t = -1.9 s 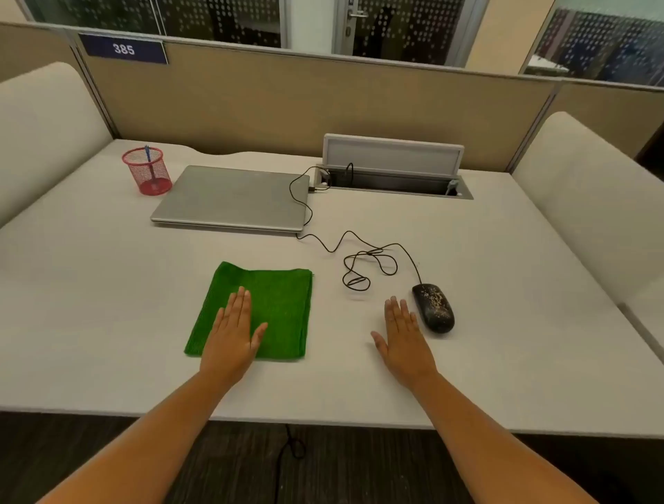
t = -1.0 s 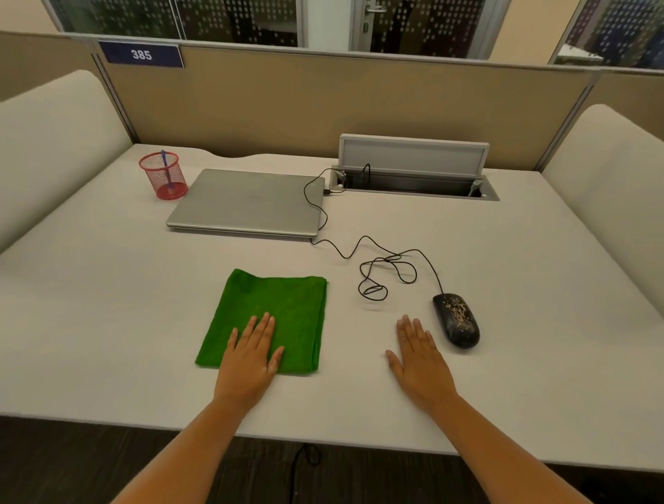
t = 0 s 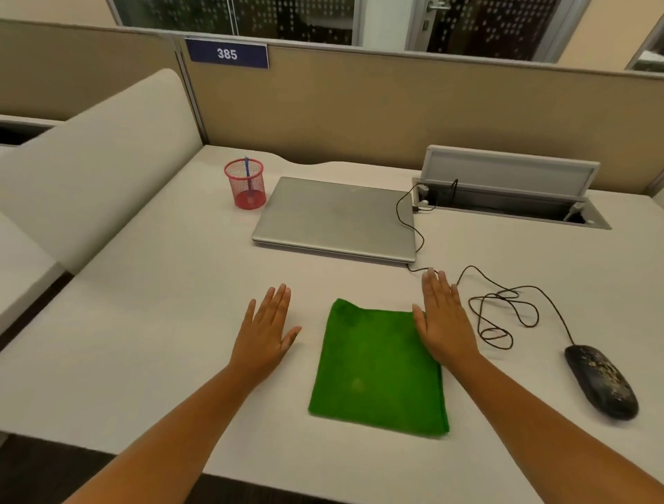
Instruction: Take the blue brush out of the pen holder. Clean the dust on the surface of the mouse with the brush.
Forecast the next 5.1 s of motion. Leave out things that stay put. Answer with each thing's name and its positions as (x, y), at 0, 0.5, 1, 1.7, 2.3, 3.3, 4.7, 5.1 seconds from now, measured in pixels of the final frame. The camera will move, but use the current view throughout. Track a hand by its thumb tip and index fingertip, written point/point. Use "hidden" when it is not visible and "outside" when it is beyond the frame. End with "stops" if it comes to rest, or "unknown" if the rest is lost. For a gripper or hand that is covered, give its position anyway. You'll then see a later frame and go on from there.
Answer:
small blue brush: (248, 180) (248, 180) (248, 180) (248, 180) (248, 177) (256, 155) (388, 276) (446, 309)
left hand: (298, 322)/(284, 292) (253, 281)/(238, 258) (237, 270)/(225, 249) (235, 268)/(225, 250) (235, 268)/(226, 253) (236, 268)/(225, 253) (333, 305)/(317, 281) (376, 338)/(358, 304)
right hand: (415, 305)/(428, 273) (331, 259)/(339, 230) (295, 222)/(296, 195) (257, 167)/(265, 166) (247, 167)/(263, 167) (258, 146)/(259, 157) (397, 271)/(393, 274) (454, 301)/(453, 306)

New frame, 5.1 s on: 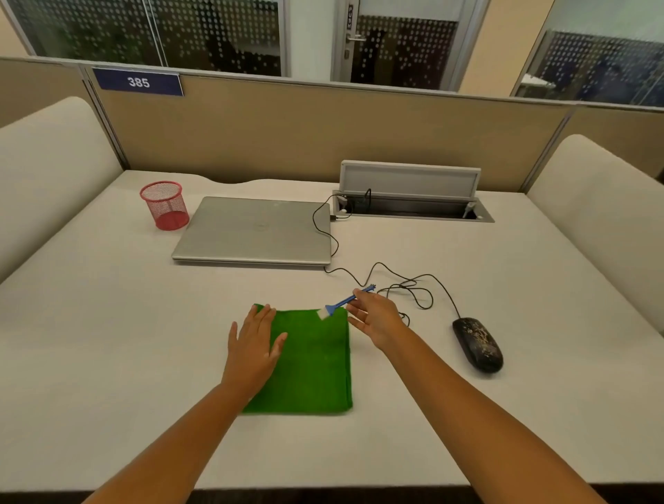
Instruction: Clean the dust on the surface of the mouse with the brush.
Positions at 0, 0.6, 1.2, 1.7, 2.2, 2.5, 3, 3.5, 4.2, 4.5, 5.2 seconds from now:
small blue brush: (347, 300) (418, 324) (455, 316) (526, 310) (543, 320) (525, 335) (525, 336) (519, 347) (525, 375) (526, 425) outside
black wired mouse: (478, 345) (478, 345) (478, 345) (478, 345) (478, 345) (481, 345) (477, 344) (449, 363) (456, 413) (450, 475) outside
left hand: (283, 333)/(272, 306) (348, 368)/(324, 333) (408, 373)/(384, 322) (494, 387)/(461, 321) (518, 384)/(462, 313) (521, 383)/(463, 313) (512, 378)/(461, 310) (484, 397)/(437, 321) (482, 472)/(452, 364) outside/(449, 426) outside
right hand: (354, 292)/(352, 297) (423, 313)/(422, 319) (464, 308)/(458, 311) (540, 303)/(530, 306) (549, 310)/(542, 309) (530, 347)/(523, 342) (518, 355)/(531, 346) (521, 356)/(525, 355) (530, 389)/(530, 392) (529, 439)/(528, 441) outside

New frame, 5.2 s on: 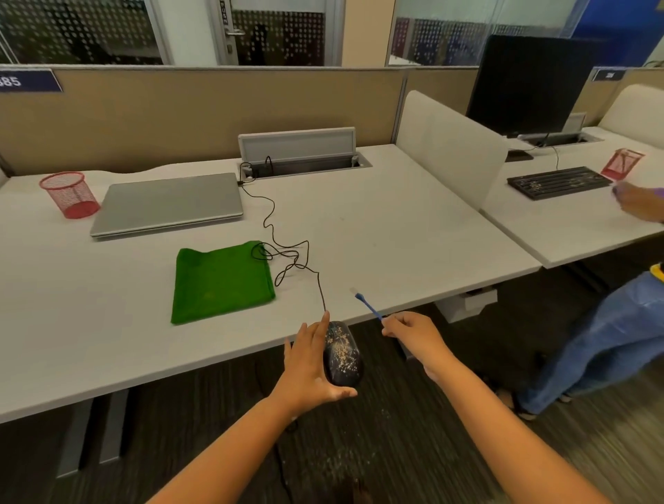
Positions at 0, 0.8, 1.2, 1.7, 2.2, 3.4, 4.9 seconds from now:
small blue brush: (371, 309) (393, 319) (401, 332) (397, 328) (363, 327) (385, 330) (376, 327)
black wired mouse: (342, 353) (364, 367) (371, 370) (368, 372) (356, 372) (355, 372) (360, 368)
left hand: (360, 392)/(327, 311) (397, 410)/(352, 326) (408, 410)/(364, 330) (407, 411)/(363, 333) (395, 411)/(344, 334) (392, 410)/(343, 332) (395, 407)/(348, 326)
right hand: (382, 320)/(379, 328) (409, 317)/(407, 320) (415, 320)/(420, 327) (410, 311)/(415, 319) (364, 306)/(375, 313) (394, 312)/(401, 315) (379, 311)/(391, 323)

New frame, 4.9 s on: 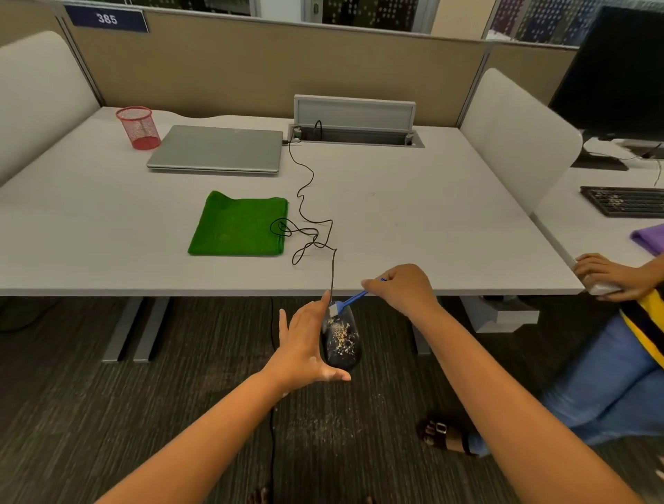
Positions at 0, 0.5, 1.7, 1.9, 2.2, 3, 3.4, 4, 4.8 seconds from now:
small blue brush: (356, 297) (361, 300) (379, 303) (374, 309) (383, 309) (370, 302) (364, 297) (367, 298) (379, 293)
right hand: (362, 282)/(373, 298) (367, 282)/(380, 296) (393, 295)/(399, 302) (389, 298)/(394, 305) (396, 297)/(403, 303) (379, 297)/(378, 298) (373, 288)/(375, 286) (378, 290)/(382, 287) (394, 276)/(393, 281)

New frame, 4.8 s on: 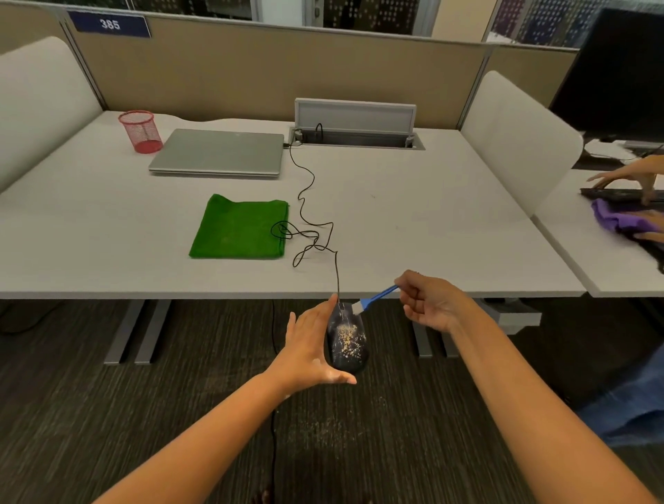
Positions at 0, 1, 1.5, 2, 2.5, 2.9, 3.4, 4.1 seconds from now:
small blue brush: (379, 296) (388, 305) (389, 318) (384, 321) (367, 329) (381, 327) (368, 332) (389, 333)
black wired mouse: (349, 339) (345, 335) (347, 335) (342, 332) (340, 334) (336, 332) (339, 327) (337, 324)
left hand: (359, 379)/(335, 293) (359, 373)/(327, 289) (362, 373)/(331, 289) (357, 368)/(325, 286) (355, 371)/(323, 289) (351, 368)/(318, 288) (355, 363)/(323, 284) (355, 357)/(321, 281)
right hand: (394, 279)/(393, 284) (404, 295)/(408, 296) (403, 308)/(407, 306) (400, 312)/(404, 311) (378, 320)/(382, 321) (397, 321)/(400, 320) (381, 326)/(391, 330) (402, 330)/(410, 333)

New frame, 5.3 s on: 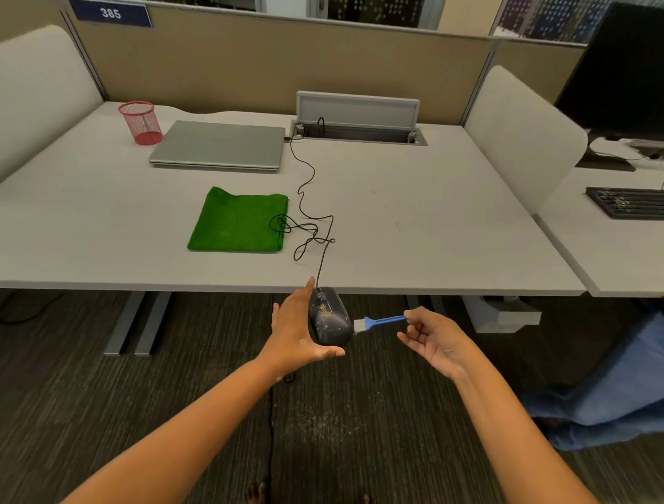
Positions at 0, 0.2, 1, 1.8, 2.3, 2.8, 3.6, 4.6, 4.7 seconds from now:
small blue brush: (385, 320) (379, 316) (374, 319) (367, 301) (368, 291) stops
black wired mouse: (330, 317) (329, 319) (333, 323) (334, 333) (338, 334) (338, 333) stops
left hand: (347, 352)/(312, 273) (347, 355)/(313, 277) (351, 360)/(319, 277) (346, 375)/(326, 289) (347, 377)/(332, 292) (347, 377)/(334, 292) (349, 377)/(335, 290) (346, 373)/(332, 288) (346, 371)/(332, 287)
right hand: (402, 314)/(404, 314) (396, 310)/(399, 311) (387, 309)/(392, 309) (377, 289)/(388, 289) (377, 279)/(389, 283) stops

